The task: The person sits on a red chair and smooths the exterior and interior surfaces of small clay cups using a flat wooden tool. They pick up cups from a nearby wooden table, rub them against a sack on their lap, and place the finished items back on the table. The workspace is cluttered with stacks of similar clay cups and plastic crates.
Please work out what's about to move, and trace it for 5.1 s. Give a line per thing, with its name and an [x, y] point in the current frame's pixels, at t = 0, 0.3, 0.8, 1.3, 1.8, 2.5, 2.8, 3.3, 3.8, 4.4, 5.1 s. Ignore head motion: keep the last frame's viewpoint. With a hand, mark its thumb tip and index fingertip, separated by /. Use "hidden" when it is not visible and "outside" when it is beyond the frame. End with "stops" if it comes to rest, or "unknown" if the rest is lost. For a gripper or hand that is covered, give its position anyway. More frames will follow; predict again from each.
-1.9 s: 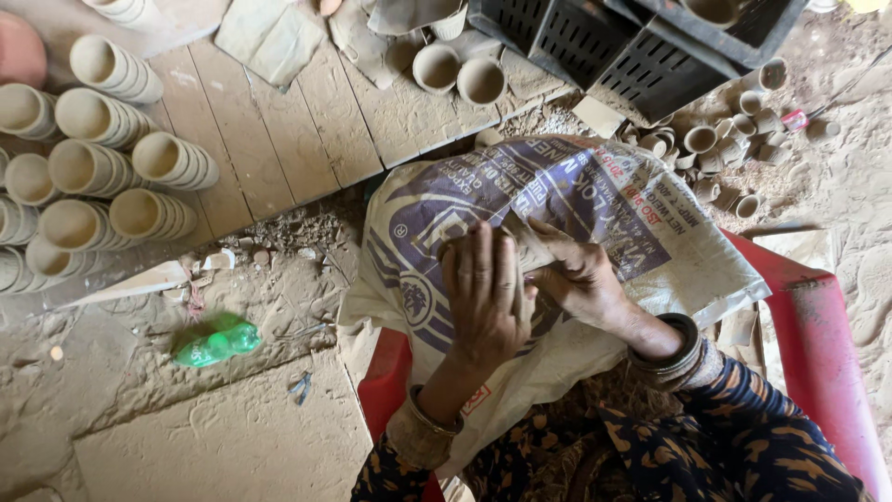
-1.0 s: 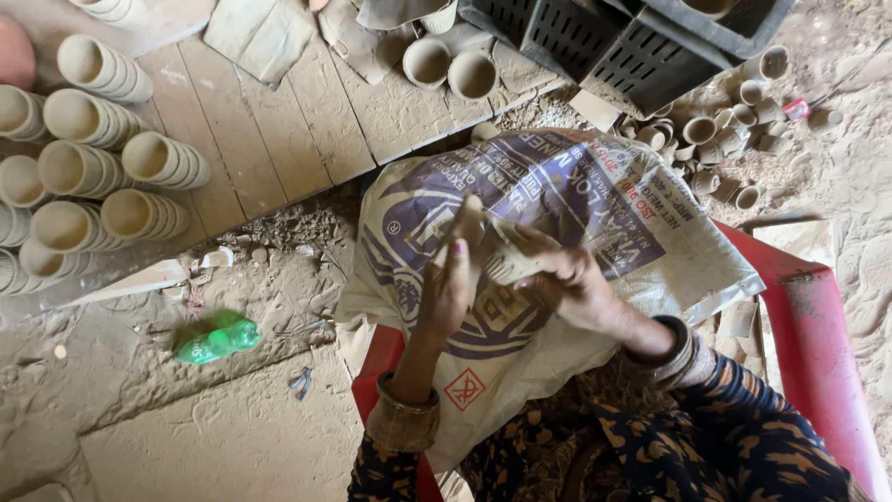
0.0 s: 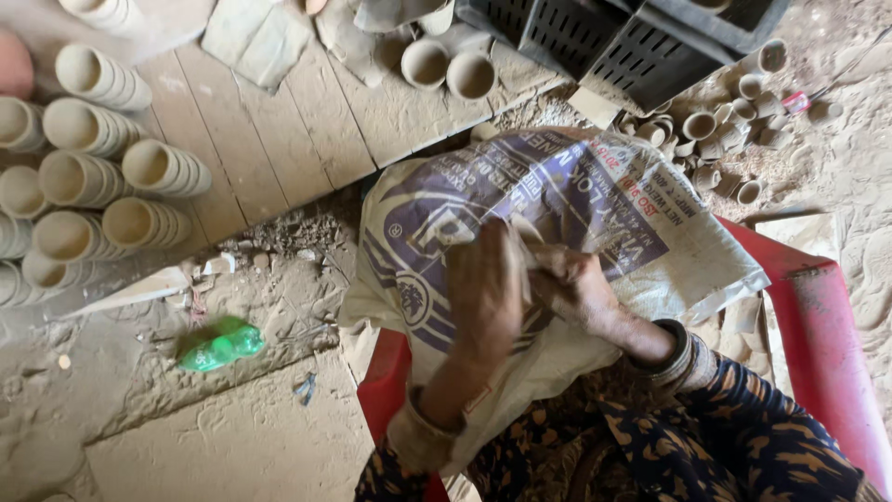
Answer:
small ribbed clay cup: [525, 244] [516, 257] [519, 237] [524, 220] [521, 218] [508, 243] [511, 236] [520, 231] [521, 227] [521, 217] [505, 233]
flat beige smoothing tool: [516, 265] [474, 237] [475, 247] [507, 267] [491, 256] [475, 245] [473, 252] [468, 243] [472, 245] [512, 264] [487, 270]
left hand: [515, 250]/[502, 213] [474, 253]/[477, 210] [481, 264]/[484, 224] [519, 266]/[492, 219] [518, 250]/[509, 214] [471, 235]/[464, 263] [459, 247]/[476, 234] [471, 259]/[484, 228] [476, 257]/[486, 225] [521, 264]/[512, 230] [456, 241]/[487, 217]
right hand: [533, 270]/[521, 259] [535, 281]/[524, 265] [529, 268]/[524, 250] [534, 253]/[527, 237] [528, 250]/[526, 234] [528, 269]/[515, 256] [526, 268]/[519, 253] [533, 262]/[525, 247] [531, 256]/[525, 240] [535, 253]/[529, 238] [539, 240]/[520, 217]

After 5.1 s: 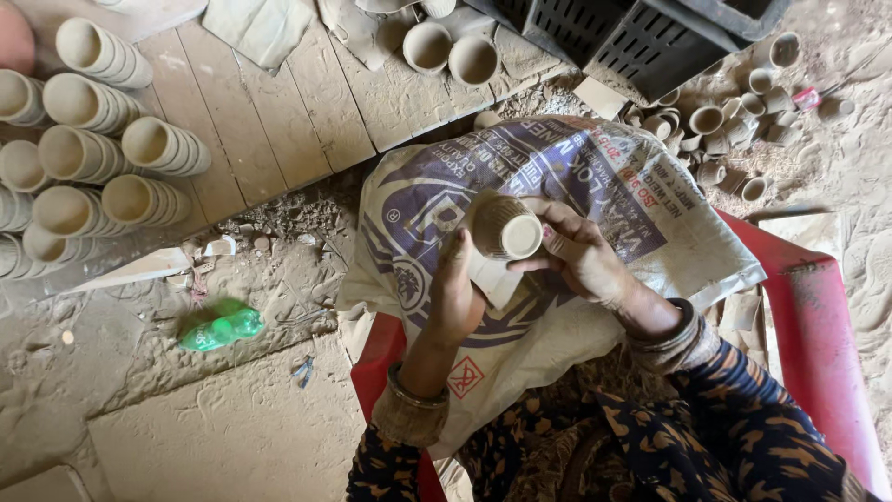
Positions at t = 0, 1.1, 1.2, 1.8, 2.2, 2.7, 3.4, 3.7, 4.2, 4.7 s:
small ribbed clay cup: [506, 227] [611, 201] [603, 216] [630, 261] [616, 222] [609, 241] [594, 240] [598, 229] [609, 235] [605, 234]
flat beige smoothing tool: [488, 265] [569, 246] [573, 258] [599, 251] [596, 240] [600, 212] [566, 213] [552, 214] [603, 263] [537, 237]
left hand: [456, 235]/[488, 212] [531, 219]/[553, 196] [532, 217]/[552, 196] [573, 246]/[601, 182] [590, 252]/[590, 178] [628, 216]/[600, 153] [590, 211]/[563, 146] [559, 248]/[545, 170] [592, 240]/[565, 177] [511, 240]/[516, 173]
right hand: [540, 234]/[521, 212] [611, 248]/[637, 160] [606, 255]/[631, 177] [647, 264]/[648, 251] [637, 254]/[623, 232] [606, 268]/[602, 258] [598, 266]/[593, 261] [622, 259]/[616, 242] [609, 256]/[603, 243] [644, 239]/[618, 220]

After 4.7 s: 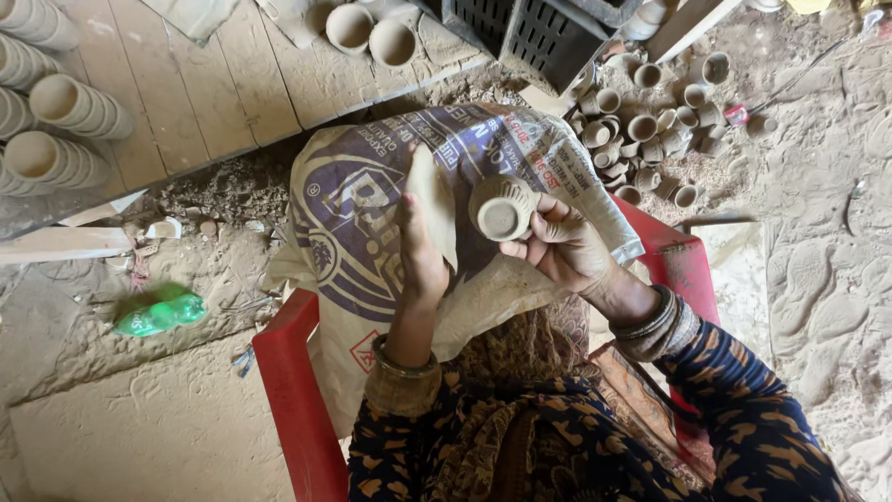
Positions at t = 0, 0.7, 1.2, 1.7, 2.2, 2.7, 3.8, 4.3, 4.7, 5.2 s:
small ribbed clay cup: [503, 209] [525, 194] [527, 204] [507, 234] [504, 230] hidden hidden [544, 216] [540, 219] [535, 222]
flat beige smoothing tool: [433, 206] [527, 239] [514, 224] [461, 221] [489, 240] [504, 223] hidden [504, 209] [513, 227] [524, 250]
left hand: [401, 203]/[420, 149] [527, 228]/[520, 191] [528, 230]/[515, 194] [439, 192]/[467, 176] [456, 198]/[502, 189] [520, 235]/[505, 187] [603, 273]/[625, 239] [473, 161]/[508, 153] [580, 288]/[600, 227] [509, 191]/[536, 176]
right hand: [537, 214]/[515, 196] [548, 205]/[538, 199] [545, 205]/[536, 203] [540, 217]/[520, 208] [533, 213]/[524, 196] [529, 243]/[528, 220] [551, 244]/[542, 233] [537, 229]/[554, 189] [542, 235]/[547, 209] [530, 224]/[530, 210]

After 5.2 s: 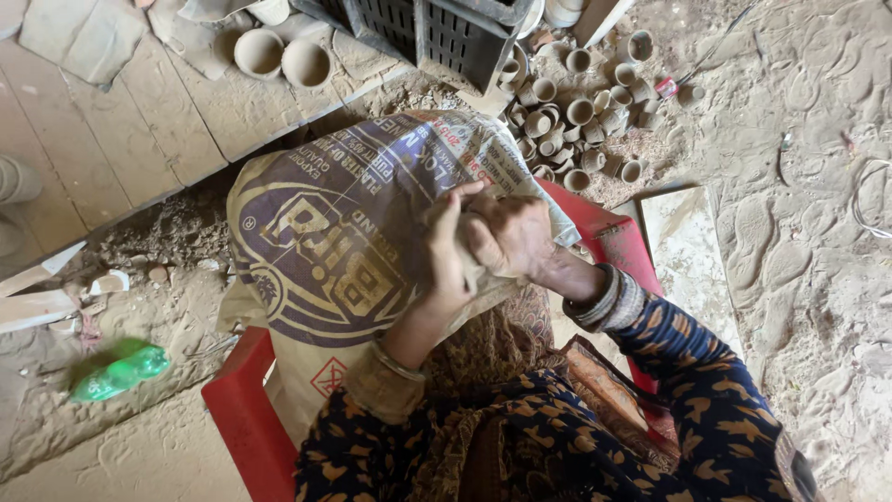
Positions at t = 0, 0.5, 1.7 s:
left hand: [446, 202]/[472, 182] [502, 258]/[507, 228] [486, 239]/[497, 212]
right hand: [473, 231]/[474, 216] [514, 222]/[498, 211] [470, 227]/[458, 230]

